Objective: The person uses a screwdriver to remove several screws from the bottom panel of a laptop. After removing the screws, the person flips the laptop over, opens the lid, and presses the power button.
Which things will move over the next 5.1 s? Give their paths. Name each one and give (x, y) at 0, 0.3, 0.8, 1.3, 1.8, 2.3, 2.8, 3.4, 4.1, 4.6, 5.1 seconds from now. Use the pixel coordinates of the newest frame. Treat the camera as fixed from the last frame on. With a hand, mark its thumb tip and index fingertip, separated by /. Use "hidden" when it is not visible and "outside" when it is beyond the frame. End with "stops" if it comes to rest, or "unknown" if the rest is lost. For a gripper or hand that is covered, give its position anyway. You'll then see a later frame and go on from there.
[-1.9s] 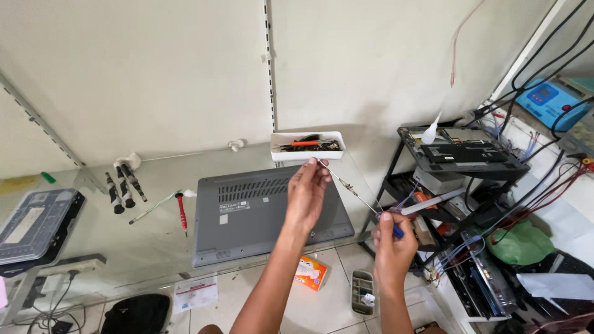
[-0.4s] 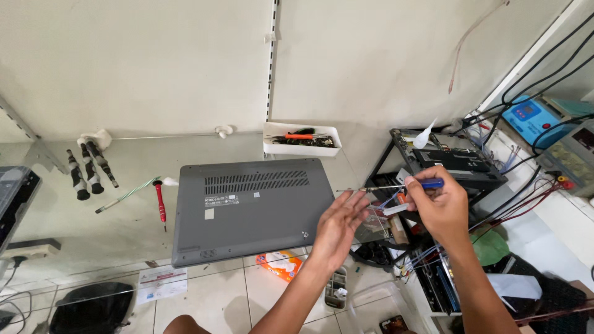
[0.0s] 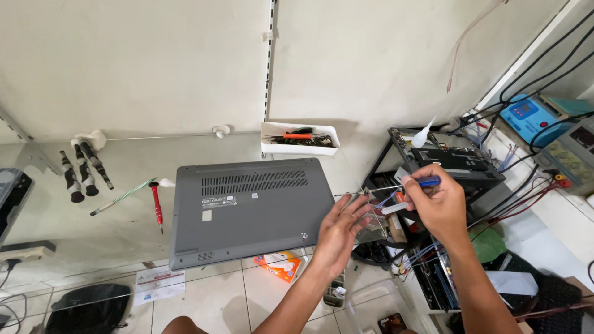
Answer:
blue-handled screwdriver: (392, 187) (390, 187) (360, 161) (353, 150) (354, 151) (347, 149) (353, 156) (312, 164) (271, 185) (208, 168) (170, 170)
left hand: (356, 218)/(349, 196) (356, 216)/(346, 198) (328, 171)/(332, 161) (356, 157)/(348, 154) (355, 160)/(352, 156) (346, 168)/(347, 158) (325, 184)/(325, 169) (215, 177)/(221, 178) (191, 187)/(196, 184) (164, 211)/(170, 204) (154, 225)/(170, 213)
right hand: (406, 178)/(408, 180) (402, 179)/(403, 180) (360, 154)/(370, 150) (337, 132)/(375, 141) (350, 121)/(379, 135) (346, 132)/(359, 132) (370, 137)/(369, 136) (334, 157)/(335, 154) (297, 188)/(296, 179) (218, 148)/(222, 148) (171, 146)/(172, 151)

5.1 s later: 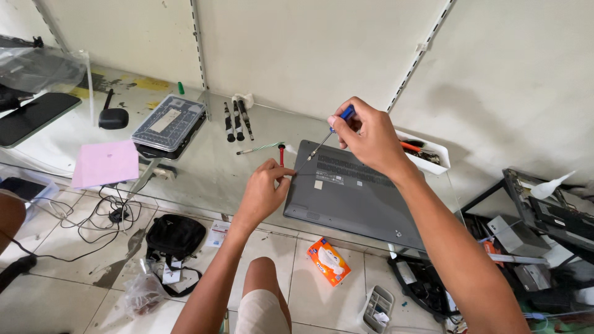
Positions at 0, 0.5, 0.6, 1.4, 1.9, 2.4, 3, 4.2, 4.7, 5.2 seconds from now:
blue-handled screwdriver: (328, 136) (316, 132) (316, 132) (315, 124) (313, 126) (310, 126) (309, 131) (364, 165) (379, 191) (430, 223)
left hand: (282, 179)/(295, 174) (283, 164)/(294, 153) (292, 152)/(301, 138) (319, 134)/(315, 126) (309, 135)/(312, 134) (307, 135)/(311, 134) (307, 141)/(306, 137) (325, 177)/(328, 164) (339, 185)/(342, 184) (366, 176)/(367, 179)
right hand: (337, 118)/(335, 122) (315, 117)/(330, 111) (308, 109)/(336, 115) (309, 108)/(333, 110) (303, 114)/(323, 112) (309, 114)/(314, 112) (293, 121)/(317, 120) (384, 170)/(381, 155) (393, 199)/(394, 187) (447, 244)/(451, 241)

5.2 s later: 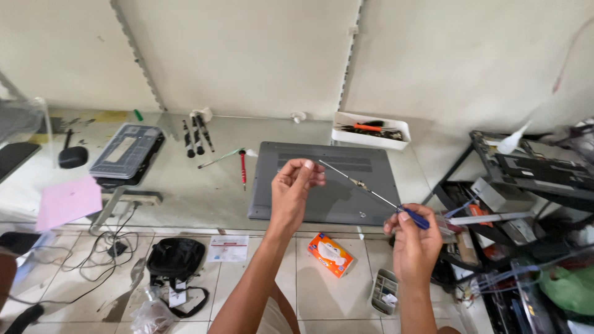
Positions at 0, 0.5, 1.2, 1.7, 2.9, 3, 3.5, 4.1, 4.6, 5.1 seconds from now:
blue-handled screwdriver: (381, 197) (406, 207) (438, 219) (426, 210) (385, 168) (385, 169) (387, 170) (383, 166) stops
left hand: (310, 164)/(314, 166) (347, 169)/(353, 166) (369, 233)/(372, 220) (369, 236)/(371, 220) (385, 173)/(386, 172) (382, 171)/(388, 170) (385, 181)/(382, 171) (383, 174)/(383, 172) (386, 180)/(382, 177) (382, 177)/(382, 174)
right hand: (402, 214)/(406, 210) (429, 227)/(430, 222) (464, 219)/(471, 221) (445, 209)/(448, 209) (384, 165)/(382, 146) (384, 154)/(395, 153) (379, 149)/(408, 155) (385, 164)/(392, 156) (380, 159)/(388, 156) (375, 152)/(400, 154)

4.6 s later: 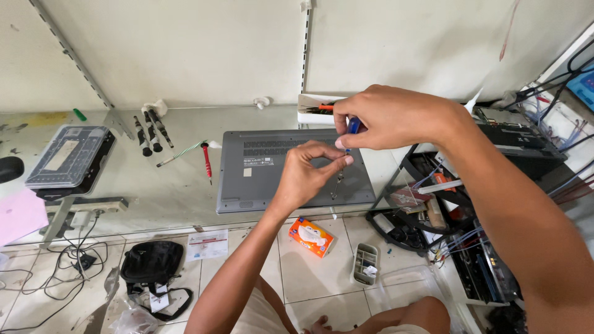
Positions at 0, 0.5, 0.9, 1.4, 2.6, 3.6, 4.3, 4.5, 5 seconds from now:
blue-handled screwdriver: (347, 152) (344, 150) (345, 150) (344, 148) (362, 142) (374, 174) (428, 194) (438, 196) (446, 181)
left hand: (351, 160)/(347, 158) (346, 158)/(346, 155) (345, 159)/(344, 156) (346, 154)/(347, 152) (343, 176)/(343, 160) (303, 145)/(309, 147) (362, 151)/(365, 152) (368, 157)/(370, 156) (379, 207)/(380, 193)
right hand: (342, 140)/(350, 137) (336, 133)/(361, 134) (330, 132)/(371, 134) (347, 135)/(346, 125) (369, 127)/(375, 126) (403, 180)/(399, 175) (451, 210)/(457, 207) (462, 209)/(468, 204) (458, 175)/(461, 174)

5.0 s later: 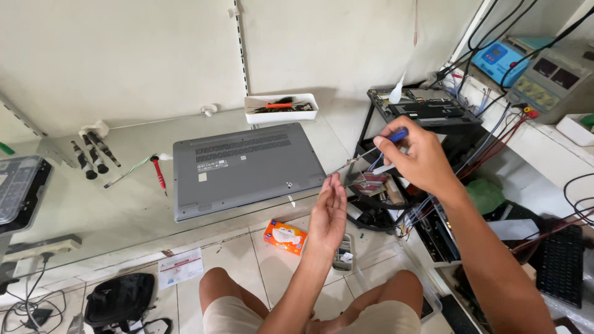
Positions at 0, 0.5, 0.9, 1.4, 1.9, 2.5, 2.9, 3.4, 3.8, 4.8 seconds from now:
blue-handled screwdriver: (371, 150) (362, 147) (340, 135) (323, 132) (325, 129) (329, 129) (325, 130) (326, 135) (325, 133) (322, 140)
left hand: (331, 189)/(330, 177) (330, 193)/(327, 179) (300, 175)/(305, 166) (331, 136)/(326, 134) (328, 136)/(330, 136) (330, 144)/(328, 134) (326, 139)/(327, 138) (329, 142)/(328, 139) (327, 142)/(330, 137) (297, 161)/(311, 149)
right hand: (379, 144)/(382, 142) (370, 137)/(371, 135) (345, 128)/(341, 117) (306, 119)/(341, 118) (325, 123)/(326, 109) (320, 113)/(344, 117) (313, 111)/(343, 116) (317, 131)/(330, 119) (321, 123)/(337, 118) (323, 132)/(327, 122)

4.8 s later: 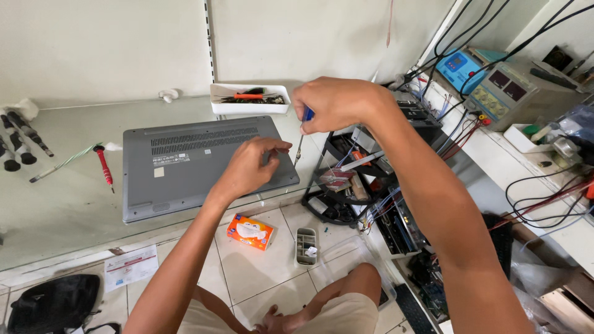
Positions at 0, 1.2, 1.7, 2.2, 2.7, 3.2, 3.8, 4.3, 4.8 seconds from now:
blue-handled screwdriver: (302, 137) (306, 134) (311, 132) (305, 145) (261, 143) (225, 153) (232, 167) (241, 176) (204, 179)
left hand: (273, 159)/(289, 146) (277, 188)/(277, 165) (278, 186)/(278, 164) (268, 166)/(274, 154) (223, 154)/(224, 152) (126, 158)/(133, 157) (147, 168)/(151, 165) (162, 185)/(166, 175) (153, 226)/(157, 209)
right hand: (303, 130)/(307, 119) (303, 123)/(320, 122) (312, 120)/(323, 122) (318, 143)/(317, 128) (277, 144)/(278, 132) (249, 156)/(253, 148) (254, 170)/(257, 162) (263, 177)/(268, 168) (220, 170)/(227, 169)

